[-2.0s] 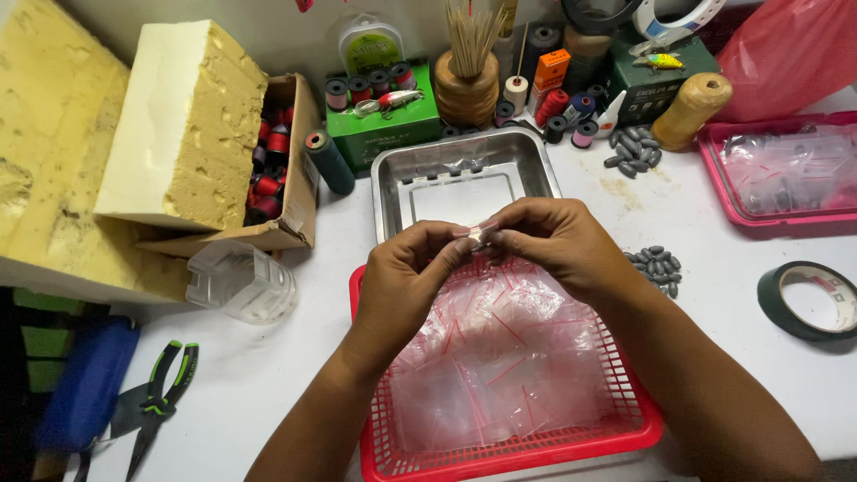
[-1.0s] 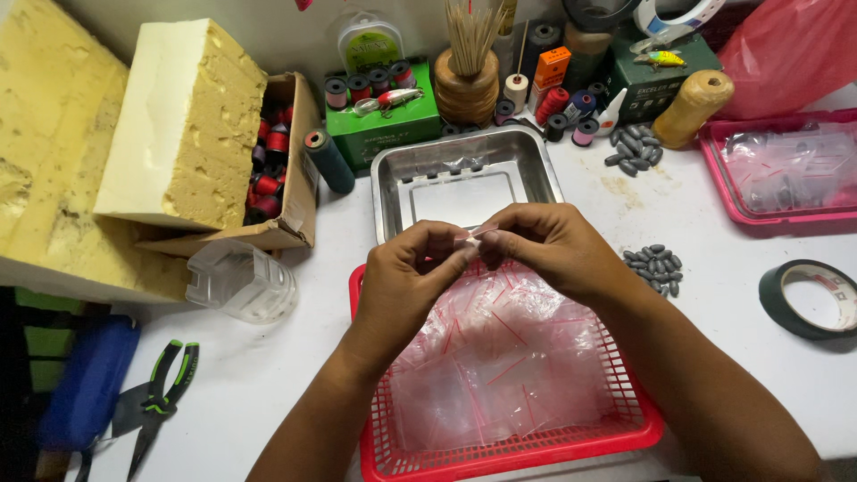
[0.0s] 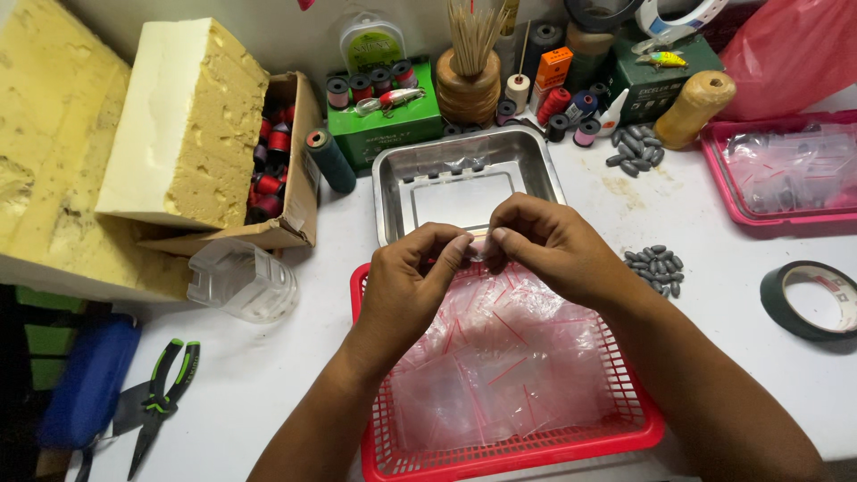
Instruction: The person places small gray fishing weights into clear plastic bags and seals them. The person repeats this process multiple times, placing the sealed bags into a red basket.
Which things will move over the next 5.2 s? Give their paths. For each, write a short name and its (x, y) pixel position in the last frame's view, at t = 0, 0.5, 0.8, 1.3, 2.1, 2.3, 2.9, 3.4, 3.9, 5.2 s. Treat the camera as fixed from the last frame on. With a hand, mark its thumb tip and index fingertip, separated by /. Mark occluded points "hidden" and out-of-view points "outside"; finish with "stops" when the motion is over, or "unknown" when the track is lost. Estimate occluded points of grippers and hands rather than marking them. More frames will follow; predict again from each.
small clear zip bag with gray fishing weight: (479, 246) (479, 251) (479, 253) (476, 252) (483, 260) (484, 262) (483, 268) (484, 268) (484, 277) (477, 244)
left hand: (466, 239)/(476, 243) (470, 239)/(481, 245) (472, 240)/(484, 249) (477, 252)/(477, 242) (477, 250)/(476, 252) (476, 250)/(475, 253) (487, 262)/(480, 263) (484, 258)/(481, 262) (488, 266)/(484, 270) (472, 251)/(487, 233)
right hand: (493, 236)/(478, 237) (490, 242)/(475, 240) (489, 245)/(471, 243) (488, 246)/(480, 247) (491, 252)/(486, 255) (490, 255)/(483, 258) (482, 265)/(475, 271) (492, 259)/(479, 274) (484, 275)/(477, 287) (484, 240)/(469, 235)

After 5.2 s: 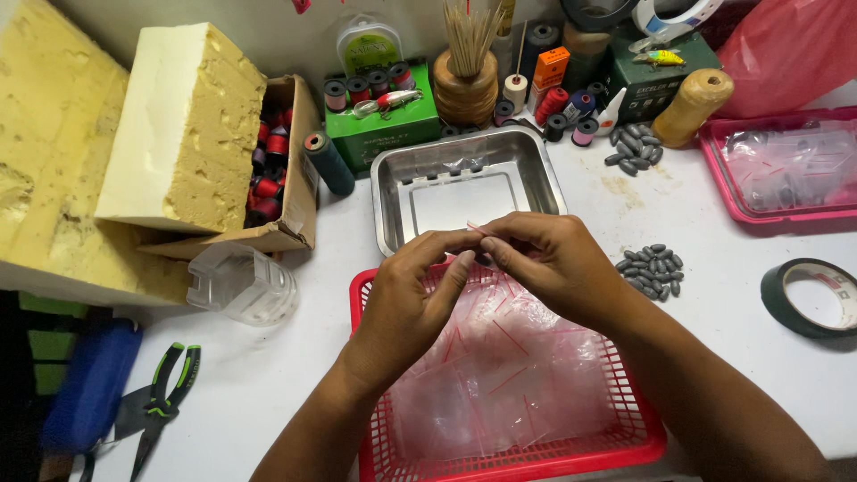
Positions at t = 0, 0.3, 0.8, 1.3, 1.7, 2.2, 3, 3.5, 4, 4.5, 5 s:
small clear zip bag with gray fishing weight: (475, 245) (477, 249) (483, 279) (479, 262) (483, 264) (485, 262) (483, 266) (483, 269) (483, 295) (499, 315) (494, 308)
left hand: (470, 252)/(486, 234) (472, 254)/(472, 243) (486, 260)/(478, 276) (469, 251)/(470, 261) (475, 254)/(476, 264) (472, 252)/(474, 255) (475, 253)/(480, 256) (477, 251)/(482, 254) (485, 262)/(486, 279) (499, 301)/(502, 321) (501, 292)/(489, 304)
right hand: (482, 241)/(468, 236) (485, 243)/(465, 241) (477, 267)/(462, 258) (497, 254)/(489, 250) (496, 255)/(491, 254) (496, 249)/(491, 252) (490, 254)/(485, 258) (481, 254)/(475, 267) (484, 274)/(478, 289) (501, 314)/(507, 329) (493, 302)/(512, 313)

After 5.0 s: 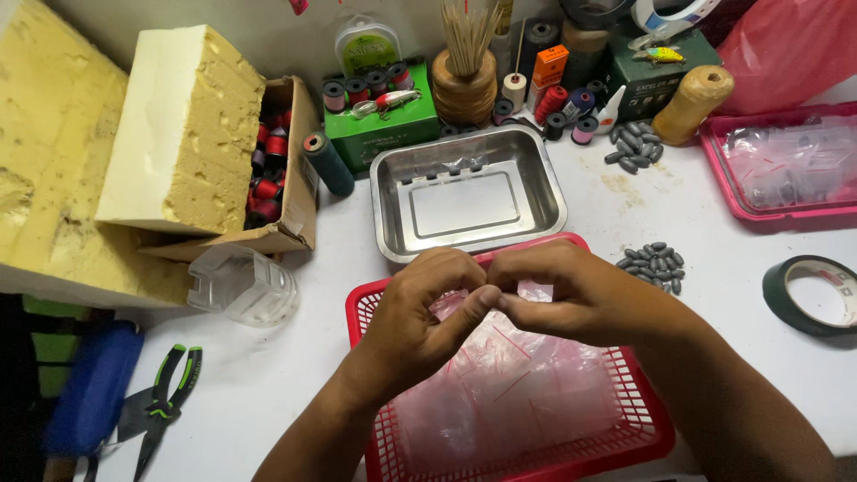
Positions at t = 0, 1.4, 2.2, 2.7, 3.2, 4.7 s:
small clear zip bag with gray fishing weight: (493, 308) (481, 317) (487, 325) (489, 318) (484, 308) (511, 324)
left hand: (499, 292)/(488, 304) (487, 281)/(476, 318) (508, 285)/(499, 326) (498, 275)/(487, 315) (498, 284)/(484, 307) (506, 314)/(526, 321)
right hand: (493, 302)/(512, 313) (480, 298)/(477, 315) (480, 302)/(483, 324) (481, 292)/(482, 314) (487, 287)/(482, 311) (519, 300)/(509, 329)

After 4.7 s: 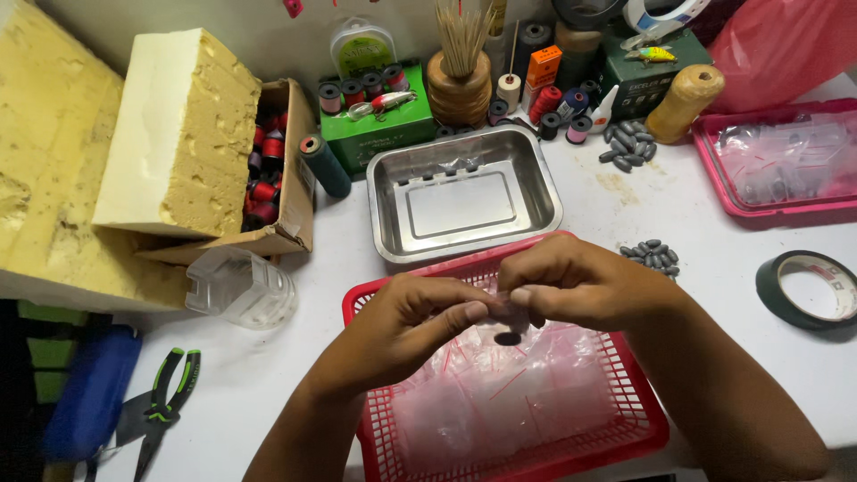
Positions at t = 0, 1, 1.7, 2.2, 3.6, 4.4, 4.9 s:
small clear zip bag with gray fishing weight: (508, 321) (478, 261) (502, 215) (493, 213) (484, 272) (485, 294) (489, 299)
red plastic basket of clear bags: (499, 371) (499, 371) (495, 363) (502, 338) stops
left hand: (502, 312)/(521, 318) (462, 291)/(489, 269) (426, 226)/(430, 237) (431, 184)/(429, 194) (486, 251)/(490, 279) (498, 266)/(497, 298) (496, 279)/(504, 299)
right hand: (515, 298)/(505, 326) (483, 277)/(487, 274) (506, 213)/(516, 237) (506, 208)/(502, 225) (499, 261)/(488, 284) (495, 275)/(501, 309) (494, 277)/(508, 312)

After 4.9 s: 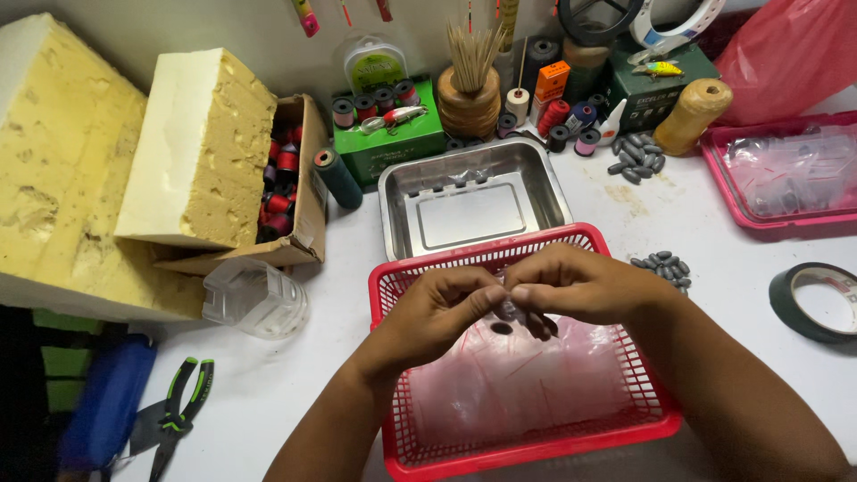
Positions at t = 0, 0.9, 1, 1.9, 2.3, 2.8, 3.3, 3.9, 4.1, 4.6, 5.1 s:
small clear zip bag with gray fishing weight: (503, 313) (504, 279) (505, 288) (504, 286) (497, 283) (531, 253) (543, 214) (662, 195) (543, 216) (559, 227) (651, 189)
left hand: (510, 294)/(518, 313) (502, 282)/(505, 282) (512, 291)/(512, 288) (522, 306)/(516, 265) (510, 300)/(507, 285) (499, 281)/(485, 258) (497, 278)/(484, 255) (498, 283)/(490, 266) stops
right hand: (508, 292)/(522, 326) (520, 269)/(509, 278) (514, 284)/(509, 290) (512, 271)/(511, 289) (508, 286)/(526, 306) (521, 250)/(543, 261) (539, 227)/(560, 243) (624, 190)/(634, 220) (541, 224)/(556, 241) (550, 219)/(559, 245) (639, 186)/(626, 223)

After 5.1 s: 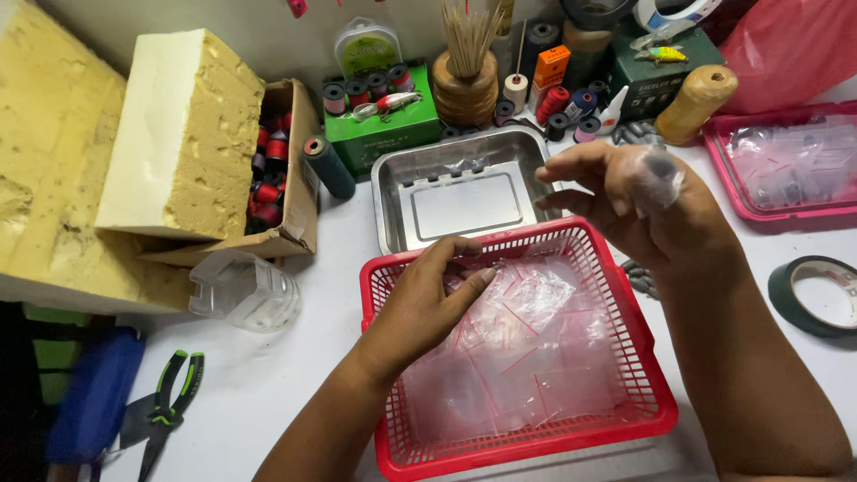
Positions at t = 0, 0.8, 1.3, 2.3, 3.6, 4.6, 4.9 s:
small clear zip bag with gray fishing weight: (655, 178) (657, 163) (528, 227) (665, 166) (531, 188) (459, 237) (458, 239)
right hand: (643, 175)/(627, 214) (637, 173)/(630, 204) (533, 208)/(552, 227) (657, 179)/(628, 201) (532, 187)/(519, 178) (474, 233)/(477, 240) (475, 232)/(476, 241)

